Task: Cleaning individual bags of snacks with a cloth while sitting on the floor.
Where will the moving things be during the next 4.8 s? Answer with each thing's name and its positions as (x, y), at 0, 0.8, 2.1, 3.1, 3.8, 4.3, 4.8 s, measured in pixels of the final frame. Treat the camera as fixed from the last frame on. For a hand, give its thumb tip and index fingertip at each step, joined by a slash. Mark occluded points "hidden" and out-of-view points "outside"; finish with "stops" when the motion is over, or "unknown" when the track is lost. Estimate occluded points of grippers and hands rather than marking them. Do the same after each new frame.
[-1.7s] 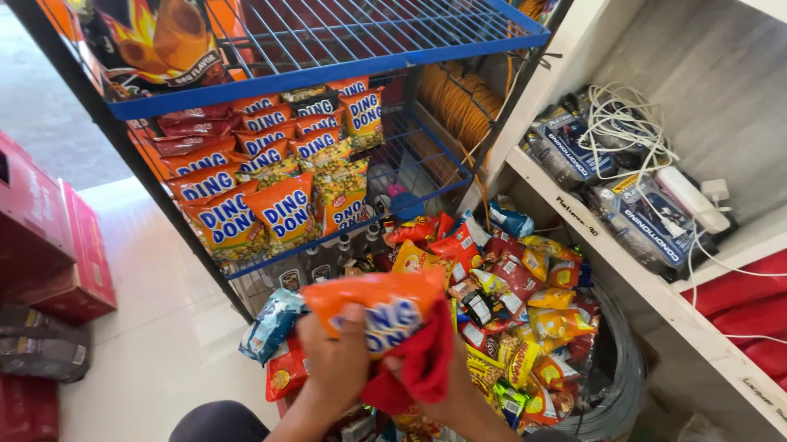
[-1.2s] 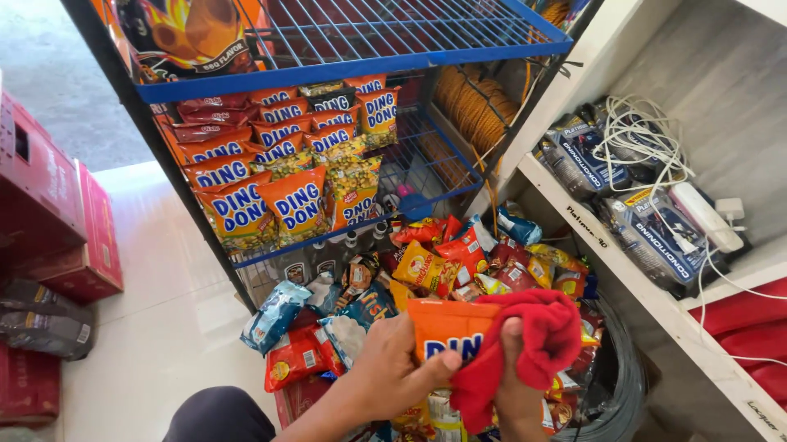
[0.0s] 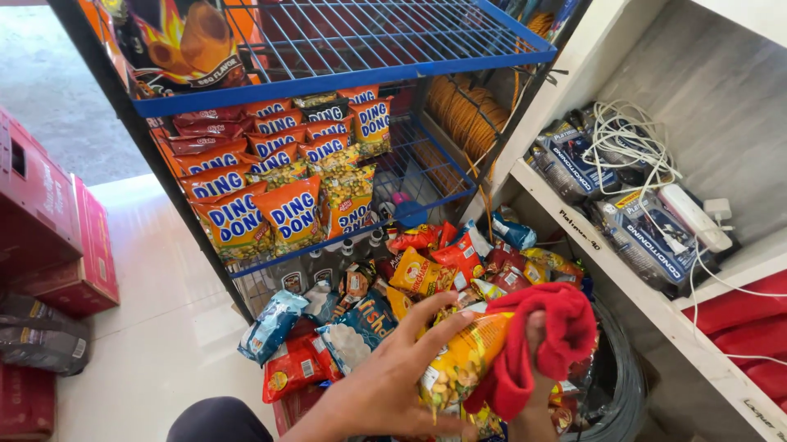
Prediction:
red cloth: (541, 338) (474, 355) (507, 323) (486, 310) (565, 293) (514, 323) (553, 304)
orange Ding Dong snack bag: (467, 354) (425, 331) (436, 322) (428, 303) (416, 310) (447, 338) (452, 334)
left hand: (464, 435)/(469, 318) (409, 367)/(439, 297) (431, 363)/(450, 292) (431, 322)/(436, 283) (385, 302)/(406, 268) (450, 374)/(451, 298) (443, 367)/(450, 307)
right hand: (536, 309)/(547, 296) (454, 326)/(454, 301) (485, 308)/(521, 266) (469, 326)/(477, 298) (593, 271)/(582, 253) (502, 303)/(512, 286) (564, 294)/(556, 279)

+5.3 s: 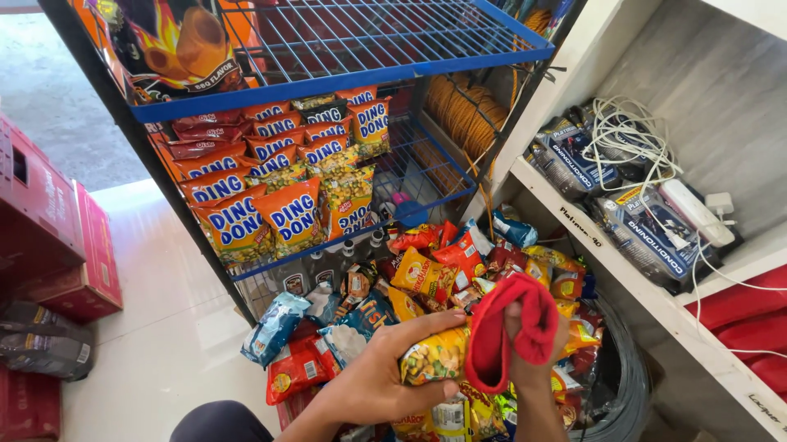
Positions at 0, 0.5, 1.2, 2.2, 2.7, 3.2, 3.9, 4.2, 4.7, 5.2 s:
red cloth: (513, 327) (496, 329) (483, 305) (609, 276) (654, 306) (704, 347) (643, 306) (556, 381) (525, 331) (415, 362)
orange Ding Dong snack bag: (445, 352) (407, 304) (440, 293) (383, 121) (375, 130) stops
left hand: (455, 391)/(461, 319) (388, 338)/(379, 273) (428, 296)/(416, 255) (390, 137)/(387, 131) (422, 189)/(415, 182) (471, 318)/(485, 308) (478, 332)/(481, 316) (391, 389)/(383, 379) (353, 378)/(343, 375) (389, 311)/(380, 283)
right hand: (506, 303)/(516, 288) (566, 280)/(554, 253) (486, 297)/(497, 279) (625, 259)/(633, 254) (710, 314)/(700, 291) outside/(778, 334) (680, 303)/(679, 295) (598, 323)/(597, 327) (539, 292)/(548, 287) (416, 352)/(404, 334)

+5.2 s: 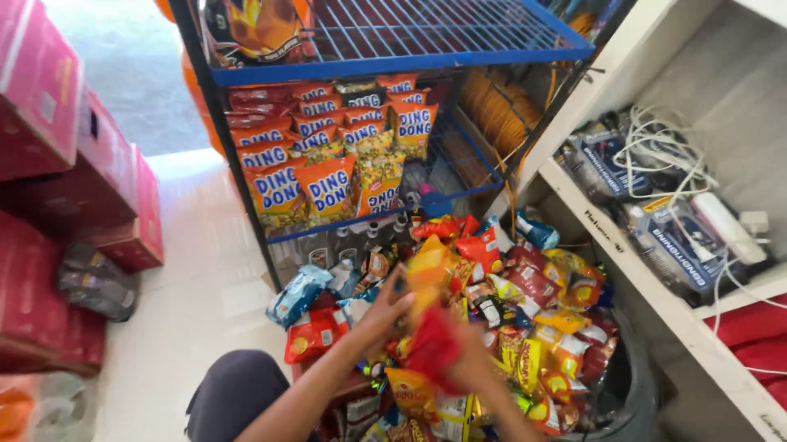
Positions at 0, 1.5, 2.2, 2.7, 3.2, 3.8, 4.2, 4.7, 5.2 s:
red cloth: (434, 349) (470, 136) (428, 313) (417, 332) (373, 349) (388, 342) (435, 325) (428, 335) (400, 337)
orange Ding Dong snack bag: (425, 276) hidden (400, 372) (392, 335) (384, 305) (383, 307) (408, 362) (396, 330) (389, 313)
right hand: (436, 340)/(427, 321) (495, 111)/(478, 110) (425, 309)/(435, 276) (418, 326)/(426, 307) (369, 365)/(388, 317) (384, 352)/(402, 313) (435, 310)/(427, 307) (426, 322)/(422, 311) (391, 341)/(399, 325)

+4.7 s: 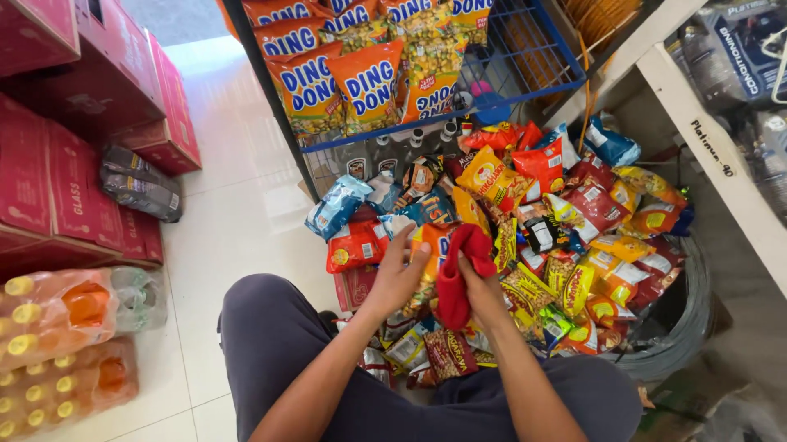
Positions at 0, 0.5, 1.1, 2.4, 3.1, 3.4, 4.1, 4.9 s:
red cloth: (462, 270) (433, 275) (478, 264) (437, 306) (418, 311) (448, 294) (439, 293) (409, 295)
orange Ding Dong snack bag: (428, 264) (421, 246) (410, 259) (418, 274) (400, 255) (415, 304) (417, 254) (393, 250)
left hand: (427, 244)/(424, 226) (406, 242)/(417, 237) (395, 236)/(406, 235) (402, 246)/(413, 262) (378, 236)/(392, 251) (412, 256)/(422, 275) (408, 251)/(401, 242) (389, 247)/(413, 251)
right hand: (462, 256)/(458, 243) (423, 279)/(433, 261) (481, 250)/(483, 249) (440, 274)/(439, 276) (415, 289)/(427, 267) (451, 265)/(443, 265) (439, 273)/(444, 256) (414, 292)/(420, 261)

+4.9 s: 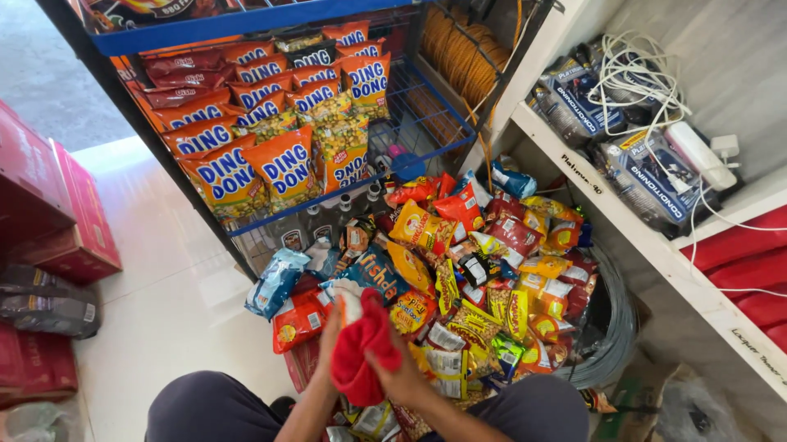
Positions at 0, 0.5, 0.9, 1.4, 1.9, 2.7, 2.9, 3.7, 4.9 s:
red cloth: (364, 347) (401, 335) (365, 351) (383, 351) (424, 319) (407, 337) (383, 344) (426, 306) (362, 363)
orange Ding Dong snack bag: (344, 307) (388, 394) (380, 379) (371, 363) (363, 348) (383, 373) (357, 351) (377, 362) (350, 313)
left hand: (340, 305)/(363, 304) (384, 347)/(397, 343) (342, 309)/(361, 308) (363, 327)/(381, 324) (352, 321)/(372, 321) (384, 337)/(399, 345) (351, 312)/(370, 319) (373, 327)/(387, 334) (344, 335)/(360, 332)
right hand: (367, 344)/(369, 312) (402, 316)/(396, 302) (361, 353)/(367, 308) (379, 338)/(385, 311) (436, 308)/(434, 294) (409, 325)/(392, 315) (377, 376)/(369, 354) (434, 293)/(419, 297) (373, 363)/(357, 340)

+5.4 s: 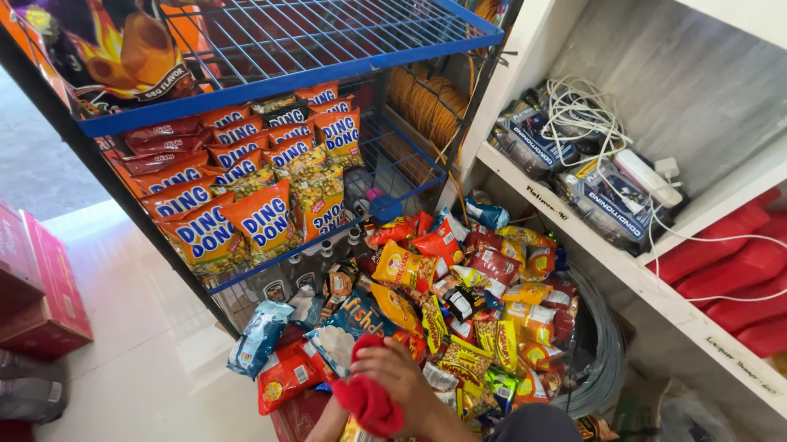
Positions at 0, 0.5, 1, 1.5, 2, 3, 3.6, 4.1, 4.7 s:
red cloth: (368, 395) (359, 391) (401, 362) (393, 370) (361, 388) (398, 369) (380, 389) (407, 356) (360, 386)
orange Ding Dong snack bag: (338, 370) (346, 383) (355, 397) (360, 384) (322, 360) (358, 380) (342, 363) (370, 394) (331, 357)
right hand: (361, 411)/(355, 379) (346, 422)/(336, 416) (400, 347)/(392, 332) (382, 347)/(379, 338) (350, 404)/(368, 358) (407, 348)/(390, 352) (356, 385)/(369, 356) (410, 335)/(400, 338) (349, 398)/(368, 351)

